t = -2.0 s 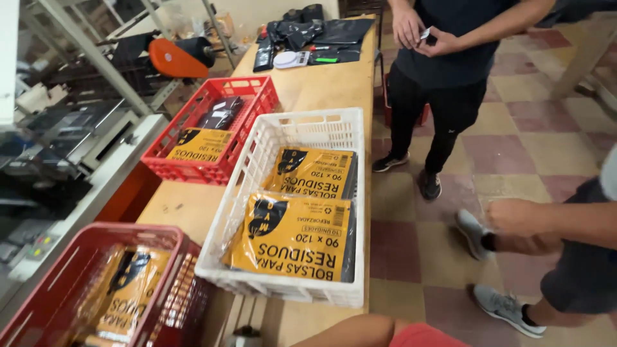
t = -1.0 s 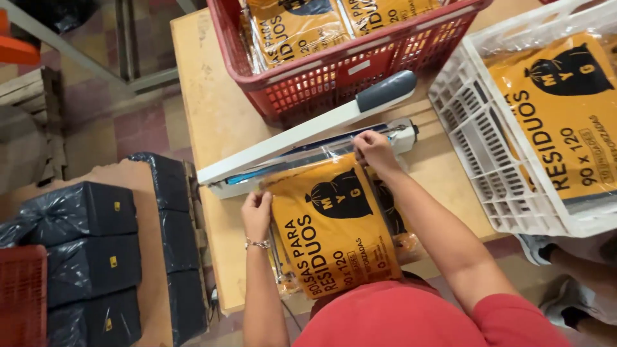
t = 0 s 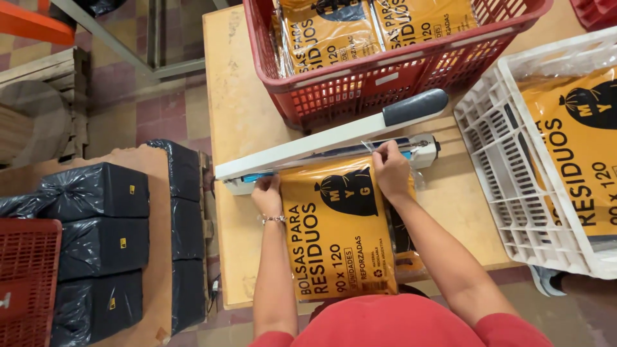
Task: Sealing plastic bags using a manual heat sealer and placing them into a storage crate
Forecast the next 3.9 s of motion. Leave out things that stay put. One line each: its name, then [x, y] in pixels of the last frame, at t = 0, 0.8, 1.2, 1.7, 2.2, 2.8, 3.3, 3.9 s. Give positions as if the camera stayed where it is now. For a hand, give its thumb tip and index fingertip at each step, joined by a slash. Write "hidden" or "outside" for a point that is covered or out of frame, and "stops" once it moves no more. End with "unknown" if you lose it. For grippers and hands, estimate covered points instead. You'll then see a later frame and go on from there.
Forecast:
yellow pack of garbage bags: [336, 229] [343, 227] [344, 227] [342, 229] [338, 230] [339, 242] [340, 243] [339, 237]
white heat sealer lever with dark grip: [333, 137] [333, 137] [333, 137] [333, 137] [320, 153] stops
left hand: [278, 177]/[275, 177] [270, 176]/[274, 174] [271, 177]/[267, 178] [273, 180]/[274, 170] [269, 183]/[263, 184] [296, 204]/[292, 208] [298, 204]/[291, 204] [301, 203]/[292, 202]
right hand: [376, 154]/[379, 153] [374, 151]/[370, 150] [373, 151]/[368, 150] [352, 160]/[353, 156] [320, 144]/[336, 142] stops

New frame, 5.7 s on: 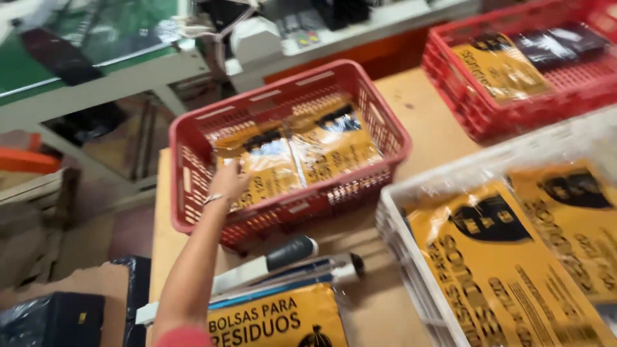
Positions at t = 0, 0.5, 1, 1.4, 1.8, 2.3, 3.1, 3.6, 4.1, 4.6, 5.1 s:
yellow pack of garbage bags: [260, 166] [266, 170] [229, 124] outside outside outside outside outside outside outside outside
white heat sealer lever with dark grip: [231, 280] [231, 280] [231, 280] [231, 280] [231, 280] [231, 280] [231, 280] [238, 273] [241, 282] [245, 281] [248, 281]
left hand: [250, 174]/[241, 172] [247, 169]/[234, 171] [210, 135]/[203, 130] outside [221, 340]/[221, 338] [216, 309]/[218, 316] [210, 309]/[212, 295] [215, 299]/[206, 300] [217, 326]/[212, 325] [220, 336]/[221, 338] [223, 341]/[218, 343]

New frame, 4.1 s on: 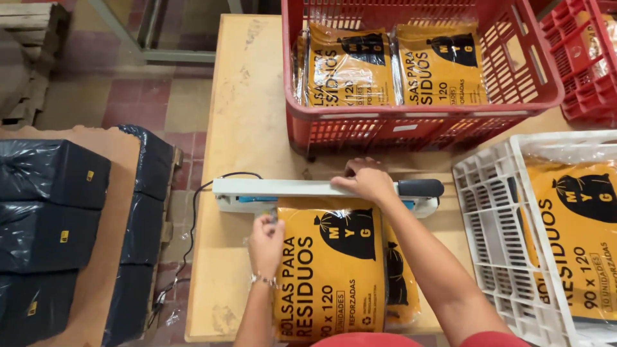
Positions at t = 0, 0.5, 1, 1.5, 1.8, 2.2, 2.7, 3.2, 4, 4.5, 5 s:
yellow pack of garbage bags: [330, 268] [331, 265] [332, 265] [330, 269] [332, 269] [400, 255] outside outside outside outside outside
yellow pack of garbage bags: [441, 66] [441, 66] [441, 66] [441, 66] [441, 66] [441, 66] [441, 66] [441, 66] [448, 68] outside [331, 276]
white heat sealer lever with dark grip: [328, 188] [327, 190] [328, 190] [327, 186] [336, 176] [342, 174] stops
left hand: [284, 223]/[275, 221] [293, 232]/[288, 234] [301, 237]/[287, 238] [299, 241]/[288, 235] [300, 248]/[292, 239] [348, 274]/[331, 244] [448, 135]/[448, 128] [403, 78]/[382, 72] [426, 60]/[408, 46] outside [263, 285]/[252, 278]
right hand: [333, 180]/[348, 178] [331, 181]/[352, 180] [333, 181]/[350, 179] [336, 176]/[348, 175] [360, 192]/[361, 179] [448, 292]/[440, 264] outside outside outside outside [388, 275]/[390, 274]

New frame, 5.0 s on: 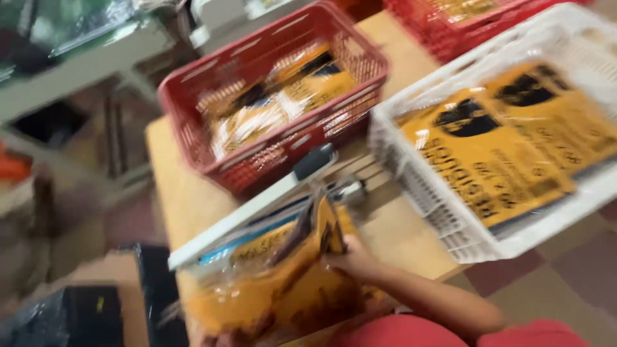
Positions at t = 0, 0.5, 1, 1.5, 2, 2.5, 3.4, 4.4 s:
yellow pack of garbage bags: [275, 284] [309, 281] [303, 282] [308, 282] [307, 277] [312, 278] [314, 287] [309, 277]
white heat sealer lever with dark grip: [255, 207] [255, 207] [255, 207] [255, 207] [255, 207] [265, 208] [267, 218] [264, 213]
left hand: [226, 320]/[214, 319] [249, 265]/[247, 267] [231, 252]/[232, 251] [232, 251]/[226, 254] [230, 246]/[230, 242] [230, 249]/[224, 253] [250, 264]/[246, 268] [255, 264]/[248, 268]
right hand: [323, 261]/[325, 259] [307, 229]/[314, 217] [310, 196]/[310, 196] [311, 202]/[314, 199] [303, 199]/[303, 198] [249, 202]/[268, 196] [259, 210]/[277, 204] [258, 201]/[273, 198]

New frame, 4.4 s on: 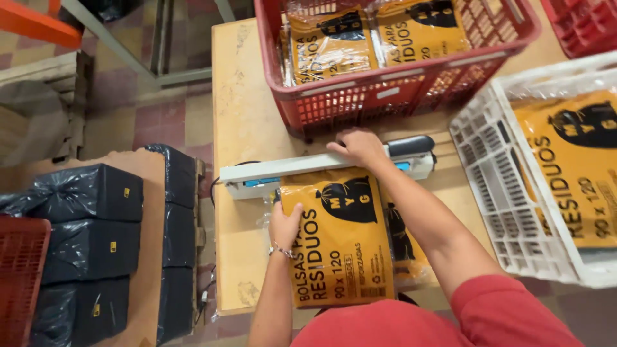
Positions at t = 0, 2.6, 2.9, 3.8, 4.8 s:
yellow pack of garbage bags: [337, 236] [578, 175] stops
yellow pack of garbage bags: [331, 46] [354, 15] outside [347, 249] [341, 241]
white heat sealer lever with dark grip: [328, 160] [332, 147] stops
left hand: [305, 207]/[294, 208] outside outside [286, 197]/[290, 204] [283, 188]/[278, 189]
right hand: [329, 147]/[342, 148] outside [566, 67]/[598, 2] [378, 183]/[380, 187] [375, 167]/[375, 167]

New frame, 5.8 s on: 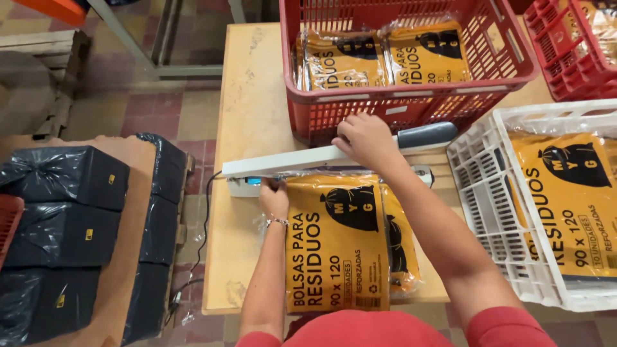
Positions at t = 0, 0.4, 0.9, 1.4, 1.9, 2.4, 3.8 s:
yellow pack of garbage bags: [337, 243] [332, 245] [334, 240] [334, 238] [333, 246] [343, 242] outside
white heat sealer lever with dark grip: [339, 152] [327, 166] [328, 167] [328, 166] [329, 165] [338, 146] [338, 146]
left hand: [283, 180]/[277, 184] [282, 184]/[275, 187] [300, 211]/[288, 211] [301, 210]/[291, 210] [306, 208]/[294, 211] [305, 224]/[299, 225] [390, 80]/[389, 81]
right hand: [337, 140]/[346, 138] [330, 158]/[341, 159] [331, 160]/[345, 160] [331, 159]/[347, 160] [333, 156]/[345, 153] [385, 215]/[397, 195] outside

